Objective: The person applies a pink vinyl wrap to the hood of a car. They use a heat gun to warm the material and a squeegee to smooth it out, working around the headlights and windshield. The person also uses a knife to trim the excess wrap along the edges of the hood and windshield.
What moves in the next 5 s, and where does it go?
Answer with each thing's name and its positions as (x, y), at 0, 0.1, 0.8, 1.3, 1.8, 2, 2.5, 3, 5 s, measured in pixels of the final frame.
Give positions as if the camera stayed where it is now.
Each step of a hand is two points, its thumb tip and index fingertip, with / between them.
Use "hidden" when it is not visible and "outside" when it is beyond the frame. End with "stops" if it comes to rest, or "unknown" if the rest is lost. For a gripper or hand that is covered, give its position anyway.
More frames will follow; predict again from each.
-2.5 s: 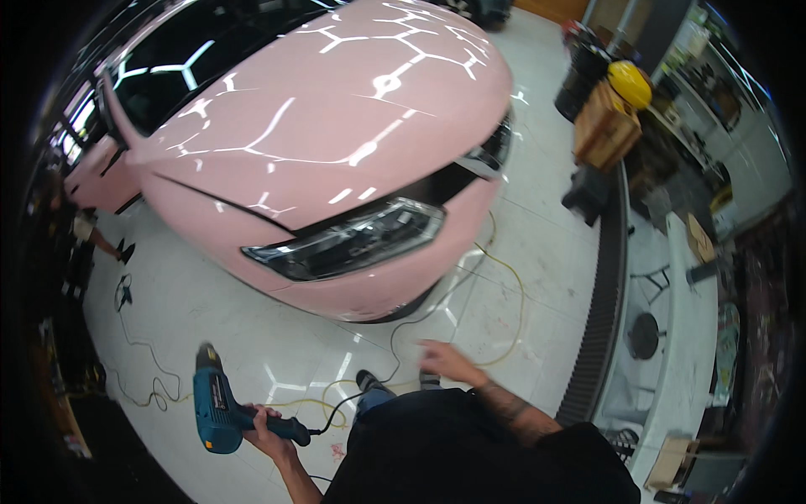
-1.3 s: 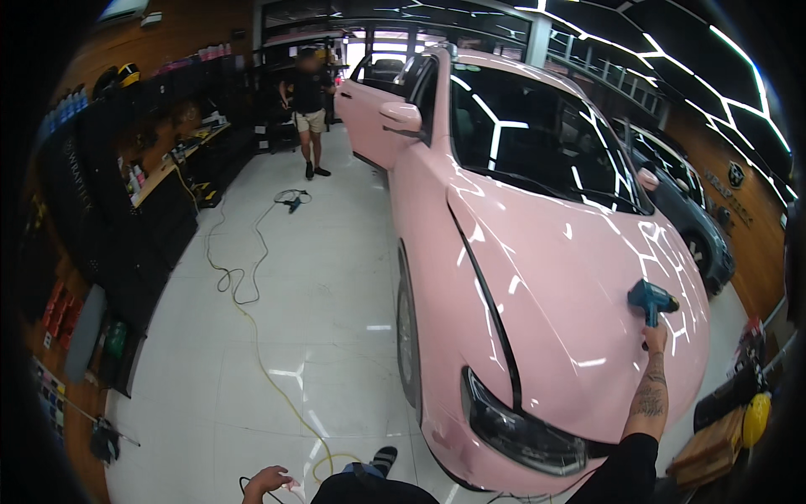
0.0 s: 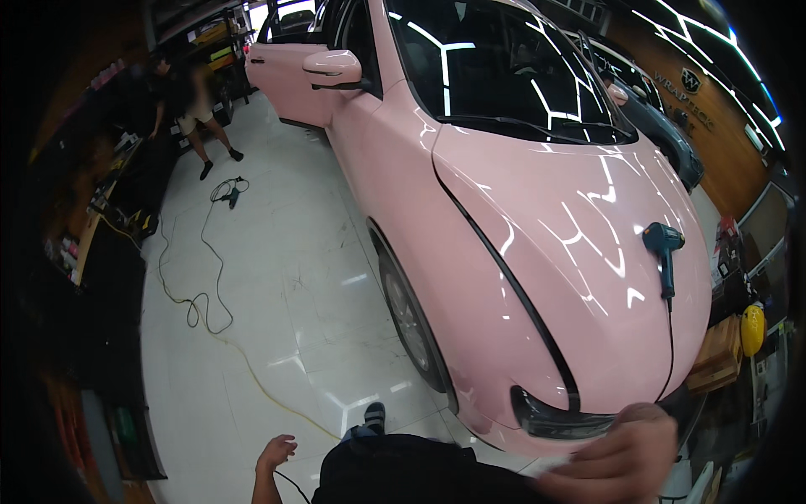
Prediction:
slim metal utility knife: hidden (598, 480) (464, 134) (451, 128) (440, 139) (439, 141) (437, 140) (582, 137) (610, 147)
left hand: (295, 447)/(293, 441) (289, 447)/(288, 442) (316, 315)/(320, 307) (288, 277)/(292, 277) (290, 262)/(294, 265) (289, 265)/(292, 268) (300, 247)/(304, 249) (393, 77)/(397, 73) (373, 76)/(377, 73)
right hand: (566, 500)/(567, 488) (647, 423)/(663, 399) (465, 158)/(460, 157) (453, 140)/(453, 145) (437, 147)/(442, 150) (439, 147)/(441, 151) (437, 146)/(442, 149) (583, 145)/(582, 149) (609, 147)/(609, 151)

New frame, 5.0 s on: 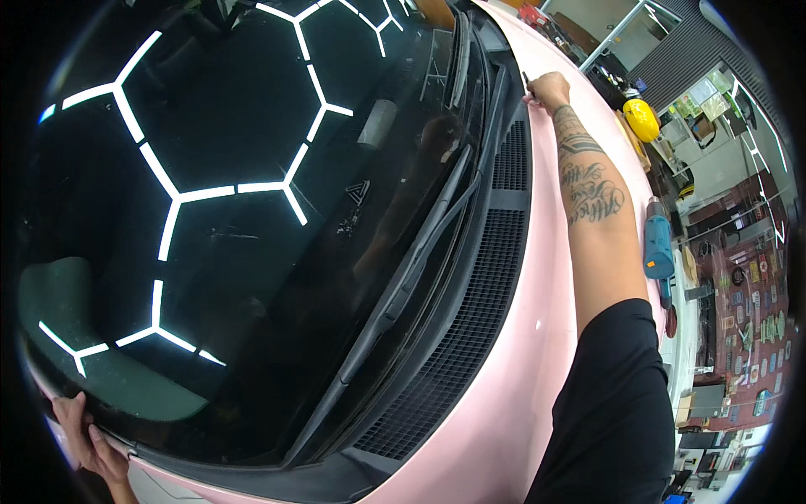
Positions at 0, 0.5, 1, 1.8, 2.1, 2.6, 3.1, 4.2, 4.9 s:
slim metal utility knife: (526, 83) (526, 84) (528, 94) (534, 122) (537, 138) (535, 173) (534, 225) (536, 252) (526, 264)
left hand: (88, 430)/(74, 398) (93, 429)/(80, 395) (95, 424)/(84, 394) (100, 421)/(88, 394) (104, 420)/(90, 393) (108, 419)/(94, 398) (119, 422)/(103, 402) stops
right hand: (526, 83)/(527, 89) (525, 89)/(528, 93) (529, 99)/(530, 103) (538, 132)/(537, 136) (542, 149)/(542, 155) (541, 192)/(539, 196) (540, 246)/(536, 255) (537, 275)/(539, 282) (528, 295)/(524, 303)

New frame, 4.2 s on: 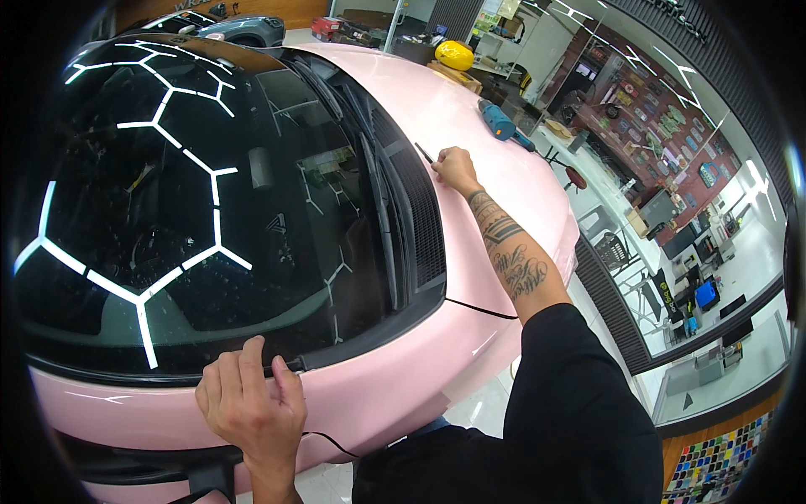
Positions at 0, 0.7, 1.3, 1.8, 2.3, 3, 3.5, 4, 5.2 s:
slim metal utility knife: (426, 155) (425, 160) (433, 178) (441, 196) (443, 215) (450, 262) (451, 299) (448, 327) (473, 315)
right hand: (434, 165)/(438, 168) (436, 173)/(437, 178) (444, 193)/(445, 199) (449, 213)/(453, 220) (450, 234)/(456, 243) (452, 285)/(459, 297) (455, 329)/(465, 341) (446, 354)/(459, 370) (504, 328)/(511, 323)

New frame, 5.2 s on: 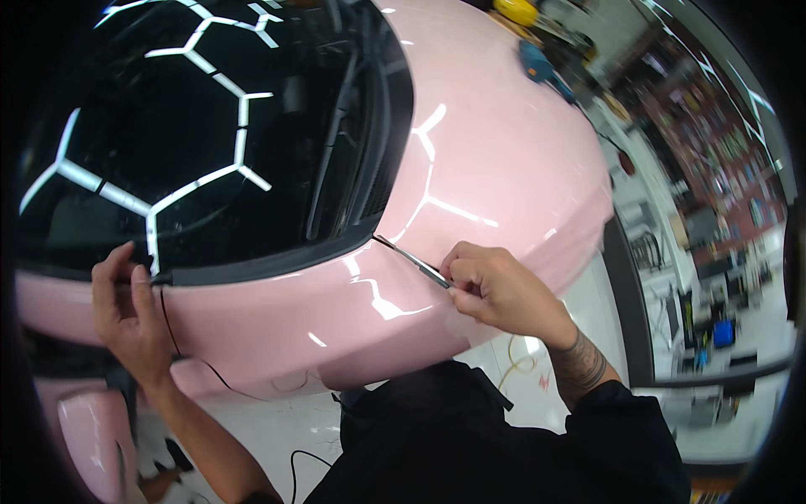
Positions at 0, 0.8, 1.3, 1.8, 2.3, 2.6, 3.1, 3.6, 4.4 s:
slim metal utility knife: (419, 263) (433, 279) (439, 284) (457, 290) (486, 302) (493, 301) (460, 282) (459, 288) (473, 298)
left hand: (146, 271)/(137, 247) (420, 466)/(409, 463) (433, 489)/(424, 487) (438, 491)/(430, 488) (452, 482)/(444, 479) (458, 478)/(451, 474) (454, 478)/(447, 475) stops
right hand: (459, 292)/(470, 289) (464, 287)/(481, 290) (469, 292)/(481, 296) (484, 298)/(498, 302) (511, 309)/(526, 310) (518, 304)/(530, 305) (486, 290)/(489, 288) (486, 297)/(485, 293) (503, 305)/(512, 305)

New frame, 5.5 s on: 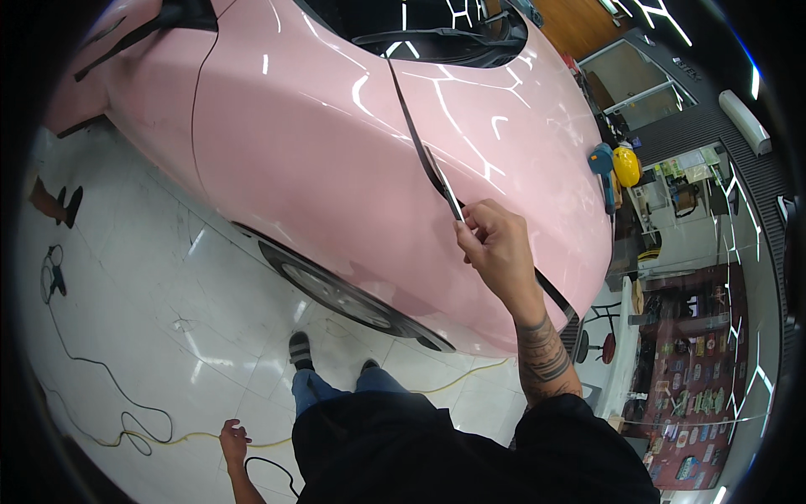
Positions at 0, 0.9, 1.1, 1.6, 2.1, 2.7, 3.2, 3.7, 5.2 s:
slim metal utility knife: (445, 188) (448, 200) (453, 199) (464, 203) (478, 211) (496, 224) (508, 227) (512, 232) (556, 281)
left hand: (240, 431)/(237, 422) (328, 477)/(324, 471) (315, 476)/(311, 470) (303, 479)/(299, 472) (320, 482)/(315, 475) (326, 482)/(321, 476) (329, 484)/(325, 477) (330, 485)/(326, 479) (358, 487)/(353, 482)
right hand: (460, 226)/(468, 228) (456, 228)/(463, 229) (460, 232)/(467, 233) (474, 237)/(479, 239) (492, 243)/(501, 247) (510, 252)/(521, 257) (524, 249)/(537, 257) (527, 259)/(539, 266) (564, 300)/(572, 304)

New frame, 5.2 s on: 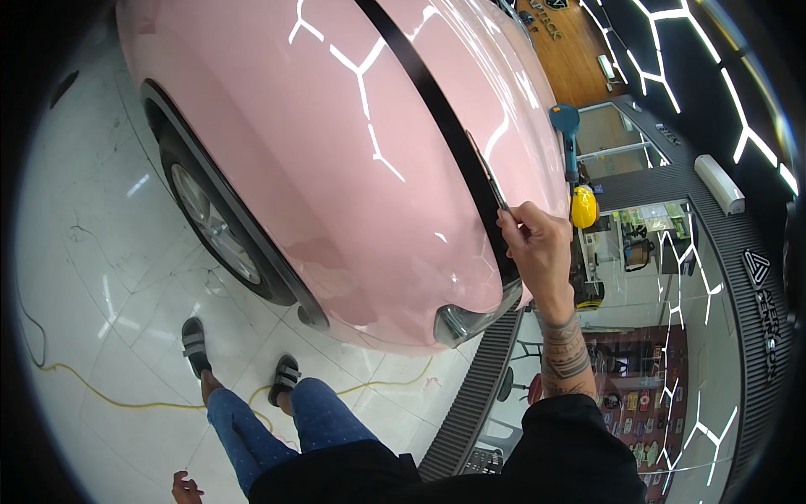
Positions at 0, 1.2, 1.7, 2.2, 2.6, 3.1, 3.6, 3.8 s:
slim metal utility knife: (490, 178) (522, 273) (525, 291) (522, 303) (516, 310) (505, 325) (521, 379) (472, 396)
left hand: (188, 482)/(184, 473) (231, 499)/(226, 492) outside/(225, 497) outside/(224, 499) outside/(226, 496) outside/(213, 501) (349, 451)/(345, 434) (466, 433)/(458, 417)
right hand: (503, 216)/(517, 228) (529, 297)/(536, 305) (529, 313)/(536, 320) (525, 324)/(531, 328) (518, 330)/(526, 337) (509, 342)/(511, 347) (523, 383)/(506, 403) (492, 396)/(480, 404)

